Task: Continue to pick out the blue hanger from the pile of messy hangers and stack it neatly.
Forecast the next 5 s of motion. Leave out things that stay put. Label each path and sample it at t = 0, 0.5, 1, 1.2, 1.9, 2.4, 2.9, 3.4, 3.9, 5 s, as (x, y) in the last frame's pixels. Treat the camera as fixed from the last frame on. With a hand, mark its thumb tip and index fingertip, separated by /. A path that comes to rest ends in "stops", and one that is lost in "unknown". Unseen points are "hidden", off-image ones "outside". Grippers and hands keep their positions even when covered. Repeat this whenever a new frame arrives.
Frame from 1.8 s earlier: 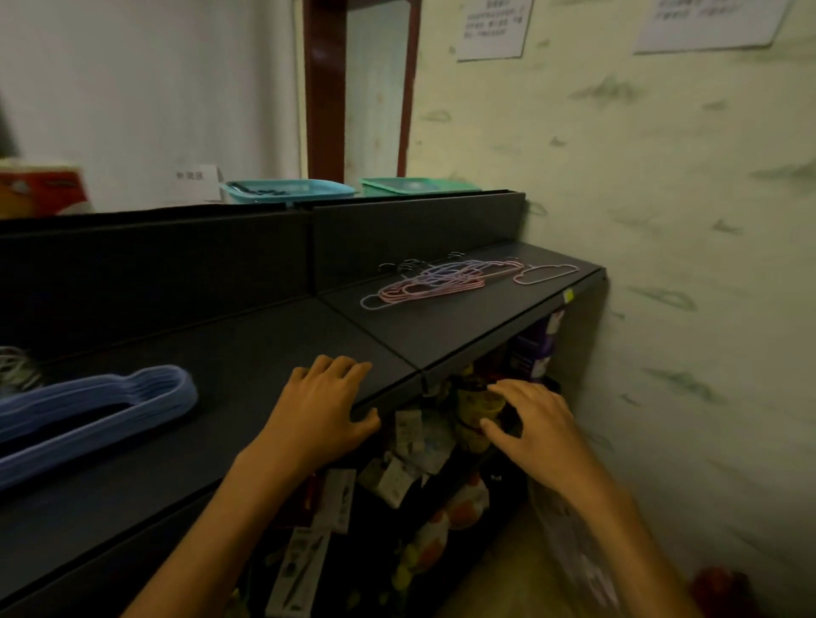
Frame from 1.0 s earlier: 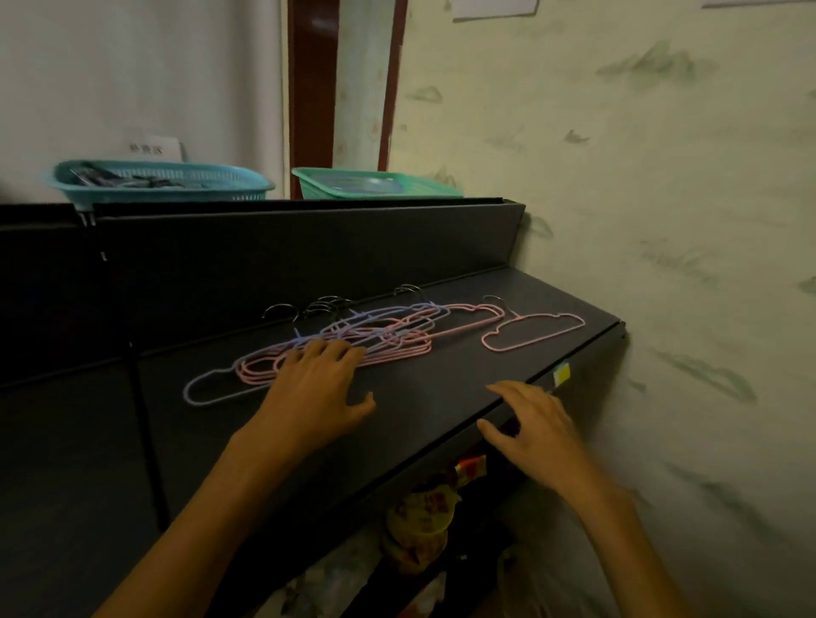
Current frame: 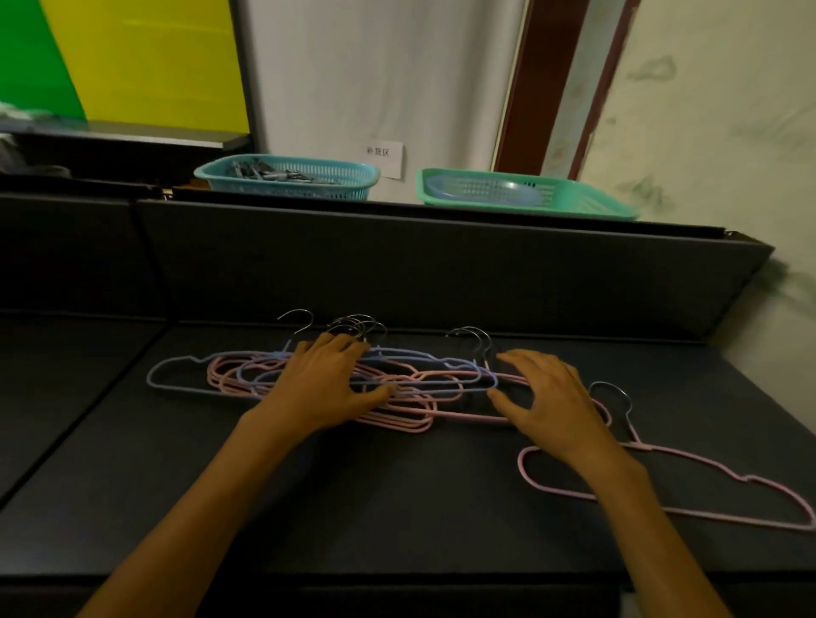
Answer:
blue hanger: (365, 367) (361, 361) (226, 344) (209, 342) (141, 363) outside outside outside outside outside
blue hanger: (376, 376) (376, 376) (376, 377) (377, 377) (379, 366) (239, 369) outside outside outside outside
left hand: (394, 386)/(372, 335) (392, 382)/(369, 329) (264, 373)/(244, 304) (244, 368)/(228, 300) (179, 388)/(160, 326) outside outside outside outside outside
right hand: (489, 391)/(498, 346) (480, 381)/(487, 336) (357, 385)/(382, 331) (338, 394)/(369, 345) (329, 397)/(368, 329) (160, 417)/(230, 331) outside outside outside outside

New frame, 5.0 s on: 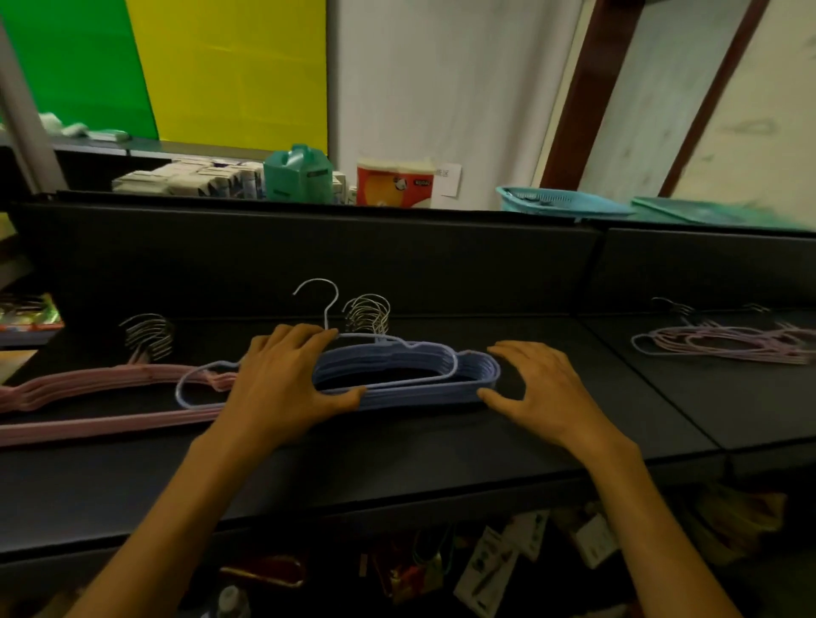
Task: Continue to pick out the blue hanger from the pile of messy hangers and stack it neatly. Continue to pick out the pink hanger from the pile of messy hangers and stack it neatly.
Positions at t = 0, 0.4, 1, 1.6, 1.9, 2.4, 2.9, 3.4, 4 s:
blue hanger: (321, 364) (392, 360) (390, 364) hidden hidden hidden hidden hidden hidden
blue hanger: (701, 340) (701, 340) (701, 340) (701, 340) (701, 340) (701, 340) (701, 340) (702, 342) (729, 347)
pink hanger: (803, 343) (803, 343) (803, 343) (803, 343) (803, 343) (803, 343) (803, 343) (806, 343) outside
left hand: (369, 390)/(338, 321) (432, 380)/(398, 321) (431, 375)/(402, 318) (599, 378)/(585, 327) (748, 398)/(724, 347) outside/(790, 346) (757, 354)/(718, 316) (752, 356)/(703, 320) (793, 357)/(723, 321)
right hand: (479, 389)/(487, 341) (511, 369)/(513, 328) (509, 370)/(507, 328) (684, 406)/(686, 371) outside outside outside outside/(802, 323) outside/(812, 317)

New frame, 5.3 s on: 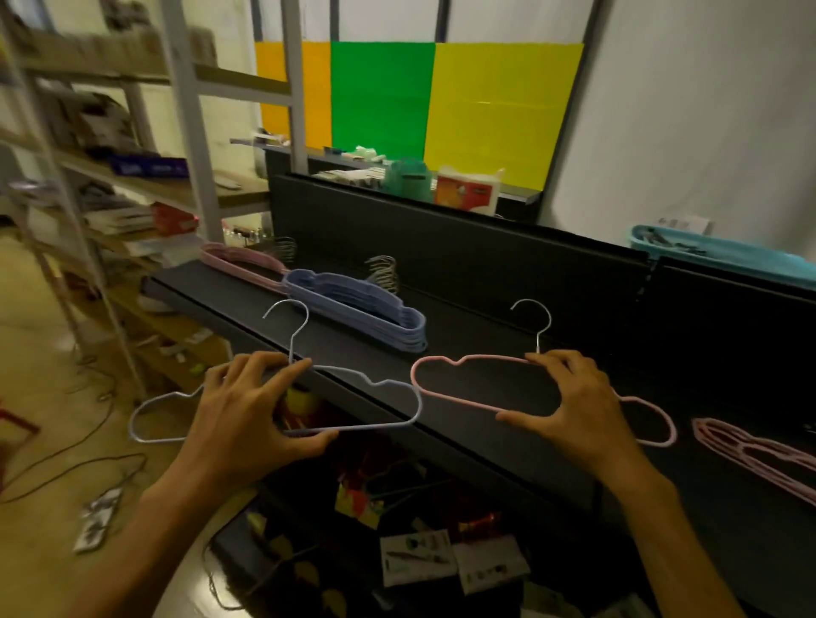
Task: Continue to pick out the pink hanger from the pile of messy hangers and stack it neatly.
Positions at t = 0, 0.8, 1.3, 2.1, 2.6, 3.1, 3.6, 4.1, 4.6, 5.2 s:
blue hanger: (283, 400) (267, 298) (340, 288) (351, 295) hidden hidden hidden hidden hidden hidden
pink hanger: (541, 389) (445, 316) (479, 334) (473, 333) (420, 301) (314, 261) (246, 246) (236, 252) (234, 249) hidden
left hand: (331, 434)/(305, 372) (283, 315)/(288, 274) (345, 301)/(363, 270) (355, 308)/(374, 273) (301, 289)/(313, 255) (227, 270)/(235, 240) (196, 239)/(208, 215) (211, 239)/(228, 214) (227, 245)/(247, 222) (283, 283)/(316, 255)
right hand: (497, 417)/(525, 354) (409, 328)/(447, 291) (440, 339)/(490, 311) (437, 343)/(481, 310) (385, 313)/(427, 280) (283, 266)/(327, 246) (223, 252)/(260, 231) (216, 255)/(254, 240) (235, 255)/(266, 236) (301, 328)/(338, 311)

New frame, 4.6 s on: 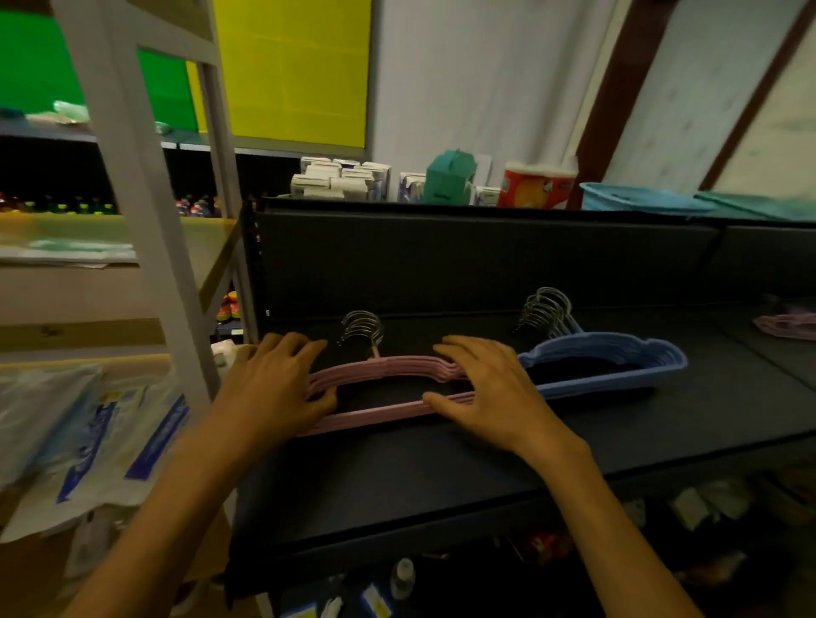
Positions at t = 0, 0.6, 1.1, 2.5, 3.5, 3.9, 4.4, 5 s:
left hand: (343, 384)/(329, 324) (615, 393)/(602, 333) outside outside outside/(810, 302) outside/(810, 303) outside outside
right hand: (424, 394)/(433, 335) (721, 434)/(729, 389) outside outside outside outside outside outside

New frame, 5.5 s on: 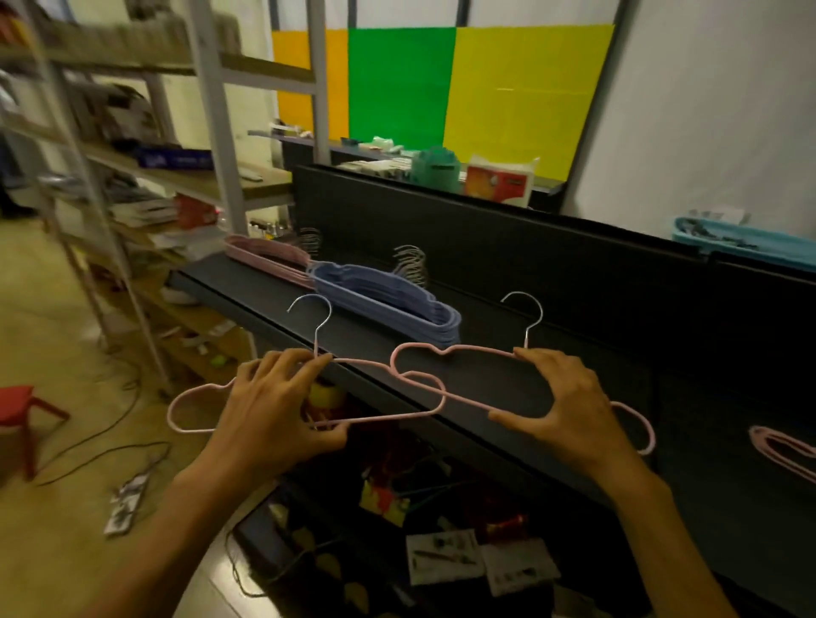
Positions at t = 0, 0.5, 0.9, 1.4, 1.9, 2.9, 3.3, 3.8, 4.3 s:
pink hanger: (311, 391) (212, 318) (208, 256) (238, 233) (258, 237) (259, 239) hidden hidden hidden
pink hanger: (524, 386) (374, 304) (358, 263) (338, 247) (343, 260) (278, 232) (261, 239) (259, 238) hidden
left hand: (351, 427)/(329, 364) (246, 339)/(234, 298) (227, 274)/(231, 239) (247, 254)/(262, 220) (257, 249)/(291, 231) (225, 232)/(241, 206) (226, 228)/(245, 204) (243, 238)/(268, 216) (290, 267)/(324, 240)
right hand: (489, 415)/(513, 348) (347, 323)/(371, 274) (331, 277)/(364, 245) (312, 256)/(355, 234) (325, 273)/(360, 243) (258, 243)/(290, 216) (245, 248)/(276, 225) (258, 246)/(287, 227) (307, 297)/(343, 281)

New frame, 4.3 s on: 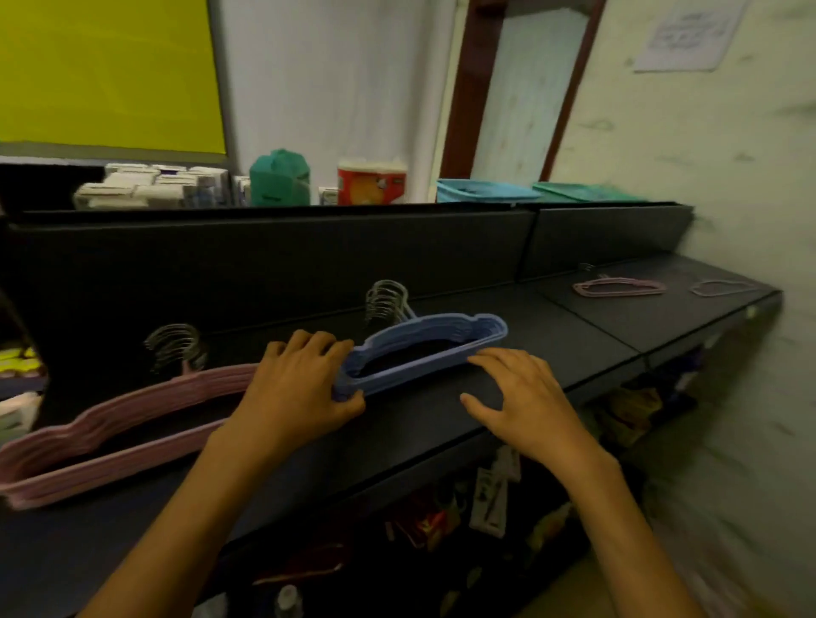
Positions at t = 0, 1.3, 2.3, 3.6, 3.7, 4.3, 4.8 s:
pink hanger: (618, 284) (618, 284) (618, 284) (611, 285) (610, 285) (584, 280) (585, 283)
left hand: (373, 387)/(359, 326) (662, 310)/(644, 282) (642, 289)/(615, 268) (630, 292)/(604, 272) (630, 292)/(604, 272) (613, 287)/(570, 264) (615, 288)/(565, 267)
right hand: (459, 393)/(465, 349) (720, 331)/(718, 311) (663, 280)/(653, 264) (650, 275)/(641, 260) (650, 275)/(640, 259) (622, 291)/(604, 271) (622, 291)/(604, 273)

